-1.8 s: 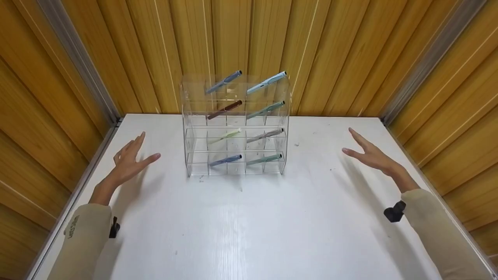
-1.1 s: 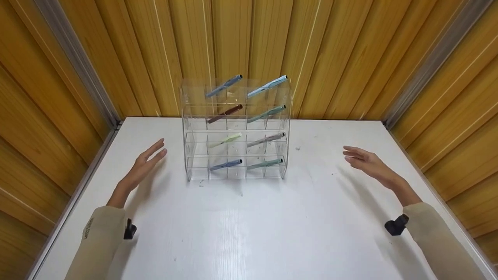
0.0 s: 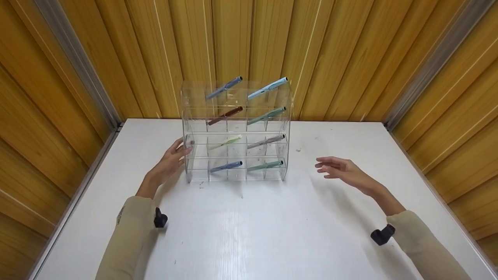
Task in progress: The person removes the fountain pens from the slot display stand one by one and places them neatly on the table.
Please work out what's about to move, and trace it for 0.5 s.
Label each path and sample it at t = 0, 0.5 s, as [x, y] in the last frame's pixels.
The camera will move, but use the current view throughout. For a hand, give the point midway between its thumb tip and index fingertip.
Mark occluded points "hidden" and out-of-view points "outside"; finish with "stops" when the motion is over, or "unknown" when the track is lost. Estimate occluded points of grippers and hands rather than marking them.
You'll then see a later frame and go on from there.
right hand: [325, 168] [314, 171]

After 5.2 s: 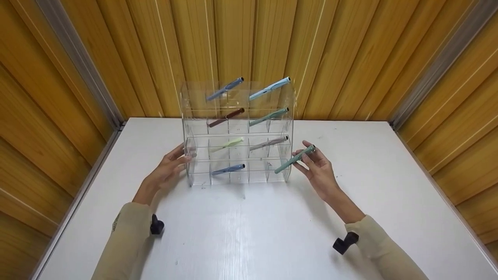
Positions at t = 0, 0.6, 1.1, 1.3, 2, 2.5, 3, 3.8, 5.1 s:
green fountain pen: [295, 159] [298, 164] [306, 168] [310, 170] [311, 175] [310, 179] [308, 184] stops
right hand: [306, 151] [309, 156] [316, 159] [317, 161] [318, 163] [314, 167] [311, 171] [309, 177] [309, 172]

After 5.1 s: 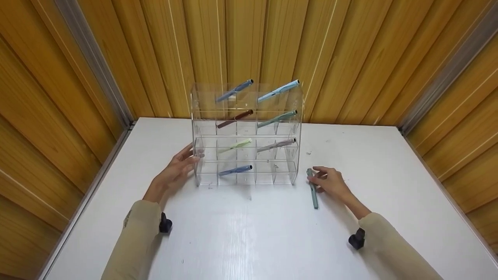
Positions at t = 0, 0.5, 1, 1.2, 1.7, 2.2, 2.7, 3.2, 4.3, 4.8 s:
blue fountain pen: [236, 170] [236, 170] [236, 170] [236, 170] [236, 170] [236, 170] [236, 170] [236, 170] [248, 167] [257, 164]
right hand: [315, 175] [314, 173] [299, 178] [291, 178] [271, 173] [263, 172] [248, 172] [243, 171] [263, 160] [272, 158]

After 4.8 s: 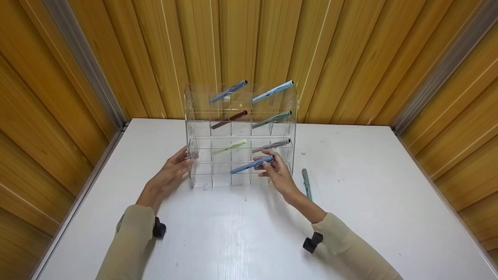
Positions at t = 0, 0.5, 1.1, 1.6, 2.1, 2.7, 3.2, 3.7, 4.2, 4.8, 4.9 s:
blue fountain pen: [252, 165] [261, 170] [270, 175] [281, 177] [295, 179] [311, 180] [324, 184] [330, 182] [331, 185] [323, 187] [323, 188]
right hand: [266, 159] [274, 156] [281, 158] [291, 159] [303, 163] [318, 165] [331, 166] [335, 167] [335, 170] [323, 173] [322, 174]

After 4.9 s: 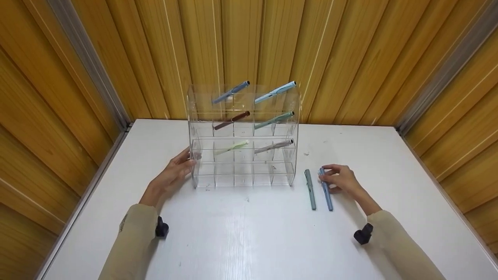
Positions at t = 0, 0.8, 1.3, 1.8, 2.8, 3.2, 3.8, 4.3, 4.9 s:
right hand: [325, 174] [326, 176] [328, 174] [320, 168] [298, 148] [292, 146] [282, 147] [283, 146] [293, 142]

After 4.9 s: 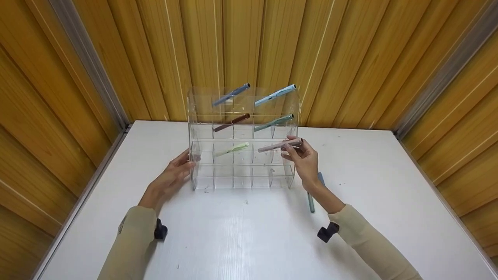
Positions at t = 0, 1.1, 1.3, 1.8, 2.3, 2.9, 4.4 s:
pale gray fountain pen: [280, 145] [294, 152] [296, 154] [302, 159] [311, 166] [324, 171] [340, 187]
right hand: [292, 144] [307, 141] [307, 144] [311, 149] [318, 155] [331, 158] [344, 174]

